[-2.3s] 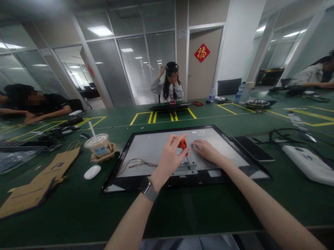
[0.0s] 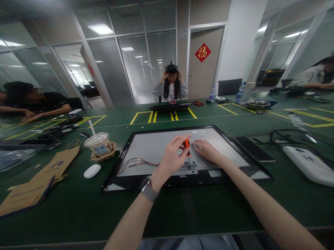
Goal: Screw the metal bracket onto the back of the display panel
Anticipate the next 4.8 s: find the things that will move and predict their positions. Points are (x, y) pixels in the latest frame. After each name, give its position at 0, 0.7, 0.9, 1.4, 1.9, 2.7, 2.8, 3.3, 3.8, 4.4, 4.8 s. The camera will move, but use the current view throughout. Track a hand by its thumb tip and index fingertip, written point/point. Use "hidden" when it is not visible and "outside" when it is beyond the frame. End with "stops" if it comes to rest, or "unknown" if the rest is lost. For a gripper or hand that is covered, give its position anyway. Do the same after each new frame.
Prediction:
left hand: (188, 148)/(193, 137) (191, 147)/(195, 138) (186, 144)/(193, 135) (186, 142)/(194, 139) (181, 139)/(188, 137) (184, 140)/(191, 138) (183, 140)/(191, 138) (184, 140)/(190, 138) (186, 141)/(190, 138) (187, 143)/(189, 140) (188, 143)/(191, 139)

